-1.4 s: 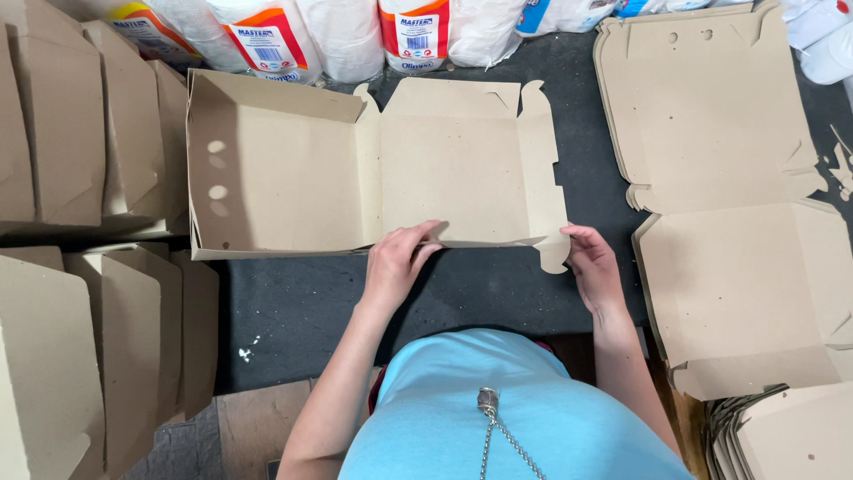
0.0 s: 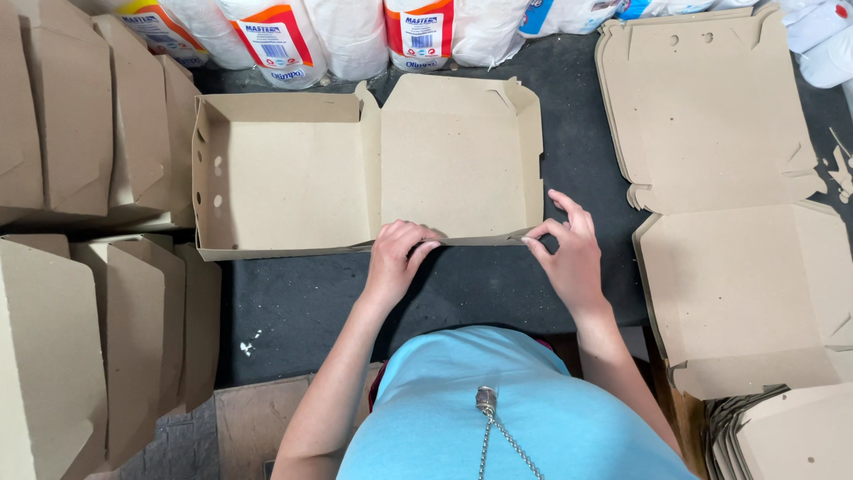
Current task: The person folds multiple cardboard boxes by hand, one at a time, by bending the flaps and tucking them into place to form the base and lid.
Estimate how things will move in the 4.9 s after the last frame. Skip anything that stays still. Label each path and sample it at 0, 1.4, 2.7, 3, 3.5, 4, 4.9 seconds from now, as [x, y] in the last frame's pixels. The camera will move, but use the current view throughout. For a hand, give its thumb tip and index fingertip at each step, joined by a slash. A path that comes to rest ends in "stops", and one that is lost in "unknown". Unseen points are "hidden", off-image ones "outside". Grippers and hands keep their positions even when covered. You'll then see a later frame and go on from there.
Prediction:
brown cardboard box: [376, 167] hidden [388, 161] [397, 171] [406, 163] [506, 173] [516, 163]
right hand: [529, 242]/[534, 240] [633, 220]/[627, 193] [486, 236]/[489, 232] [497, 229]/[498, 226] [491, 236]/[493, 232] [597, 225]/[602, 232] [474, 241]/[458, 248]

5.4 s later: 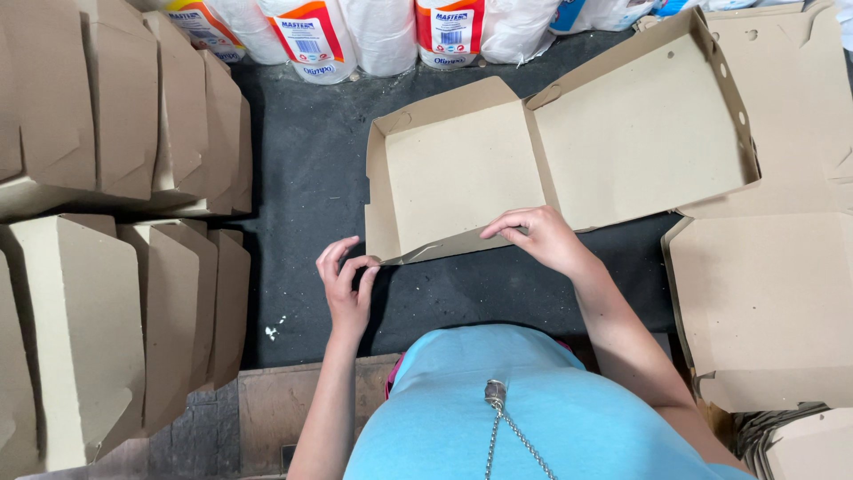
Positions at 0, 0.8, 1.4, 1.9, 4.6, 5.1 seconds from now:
brown cardboard box: [546, 155] [546, 154] [481, 148] [495, 173] hidden hidden
brown cardboard box: [770, 213] [770, 213] [770, 213] [770, 213] [770, 213] [786, 206]
left hand: [375, 263]/[373, 265] [406, 239]/[386, 232] [372, 118]/[314, 65] [421, 248]/[420, 194] unknown
right hand: [501, 231]/[483, 236] [492, 234]/[474, 241] [568, 211]/[569, 183] [611, 221]/[589, 211] [722, 175]/[731, 160] [661, 163]/[685, 151]

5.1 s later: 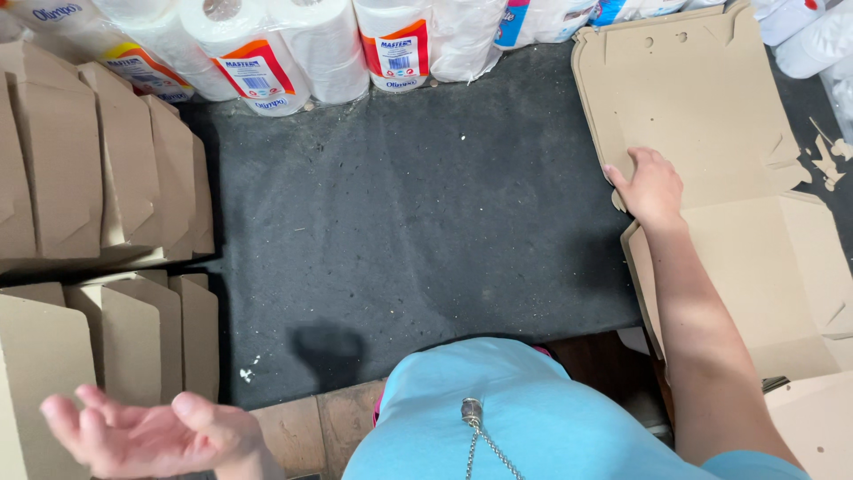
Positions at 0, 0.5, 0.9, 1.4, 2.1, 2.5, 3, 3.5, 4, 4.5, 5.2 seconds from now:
brown cardboard box: [722, 197] [732, 196] [593, 245] [579, 262] [474, 153] [411, 121] stops
left hand: [167, 407]/[86, 424] [211, 372]/[142, 370] [301, 277]/[282, 252] [374, 203]/[393, 182] [383, 276]/[389, 277] [434, 268]/[449, 266] [458, 262]/[463, 255] [464, 267]/[468, 262] [380, 286]/[396, 268] [371, 276]/[372, 276] [394, 265]/[394, 268]
right hand: [610, 164]/[630, 151] [654, 151]/[639, 135] [542, 284]/[517, 277] [744, 327]/[807, 334] [609, 110]/[632, 99] [532, 122]/[525, 119] [549, 272]/[543, 257] [512, 252]/[508, 248] [503, 256]/[511, 240] [496, 251]/[514, 225] [500, 248]/[513, 243]

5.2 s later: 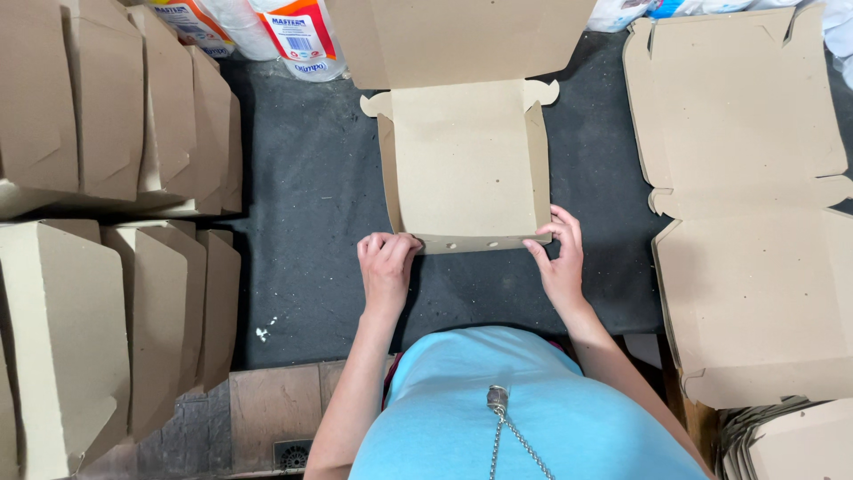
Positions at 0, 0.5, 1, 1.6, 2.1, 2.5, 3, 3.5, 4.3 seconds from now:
brown cardboard box: [458, 101] [456, 114] [468, 138] [517, 155] [505, 150] [503, 148] [502, 147] [431, 163] [389, 174]
left hand: [418, 244]/[417, 247] [493, 278]/[486, 242] [437, 293]/[445, 282] [424, 224]/[424, 224] [425, 215]/[421, 220] [424, 210]/[420, 217] [427, 213]/[423, 219] [361, 225]/[357, 223] [463, 259]/[467, 249]
right hand: [527, 239]/[541, 235] [498, 261]/[508, 237] [570, 186]/[566, 182] [515, 262]/[524, 229] [496, 212]/[493, 215] [483, 206]/[485, 215] [470, 205]/[480, 219] [550, 230]/[546, 218] [578, 231]/[585, 205]

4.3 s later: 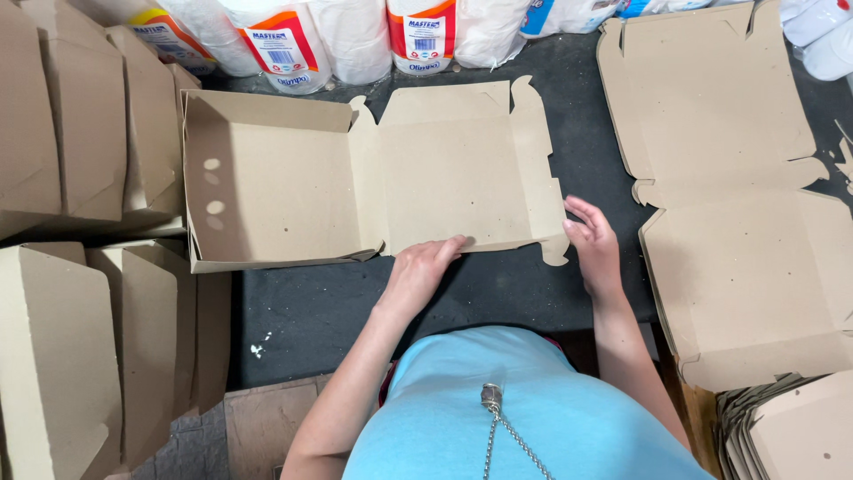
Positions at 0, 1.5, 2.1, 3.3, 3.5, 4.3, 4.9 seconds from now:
brown cardboard box: [378, 180] [375, 178] [370, 178] [405, 138] [337, 129] [355, 180] [392, 175]
left hand: [458, 259]/[461, 249] [459, 245]/[464, 247] [461, 247]/[467, 246] [310, 83]/[301, 35] [248, 160]/[212, 107] [351, 278]/[371, 253] [412, 245]/[410, 242]
right hand: [569, 226]/[573, 200] [539, 242]/[539, 237] [534, 237]/[539, 233] [645, 66]/outside [485, 234]/[473, 186] [452, 239]/[453, 244] [485, 218]/[487, 228]

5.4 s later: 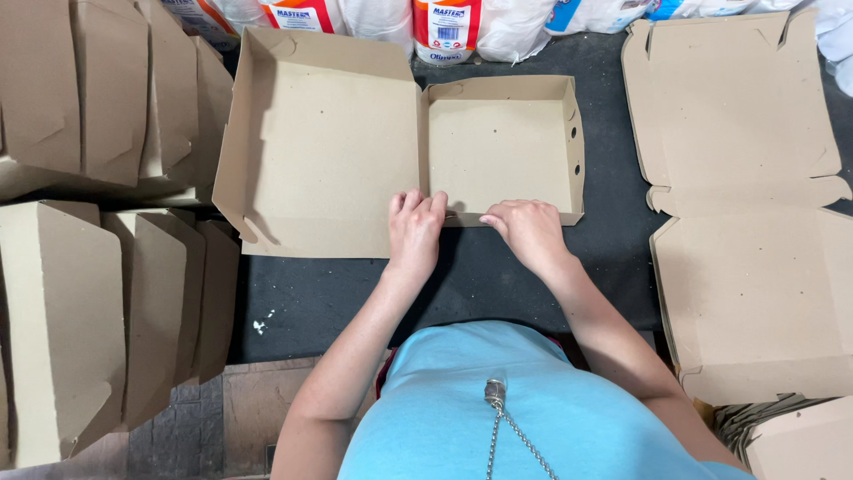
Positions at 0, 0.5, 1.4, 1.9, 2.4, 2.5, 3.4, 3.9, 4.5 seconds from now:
brown cardboard box: [416, 153] [462, 155] [510, 160] [512, 159] [510, 158] [505, 151] [493, 170] [486, 175] [497, 173]
left hand: [439, 213]/[437, 217] [456, 278]/[466, 224] [355, 255]/[354, 252] [374, 239]/[382, 235] [380, 202]/[323, 191] [370, 179]/[308, 161] [440, 266]/[411, 206] [442, 253]/[432, 239] [427, 247]/[411, 218]
right hand: [485, 215]/[490, 226] [542, 210]/[547, 222] [465, 220]/[462, 225] [460, 226]/[460, 234] [442, 237]/[433, 232] [453, 245]/[443, 225] [609, 210]/[594, 191] [568, 219]/[569, 207] [596, 209]/[595, 187]

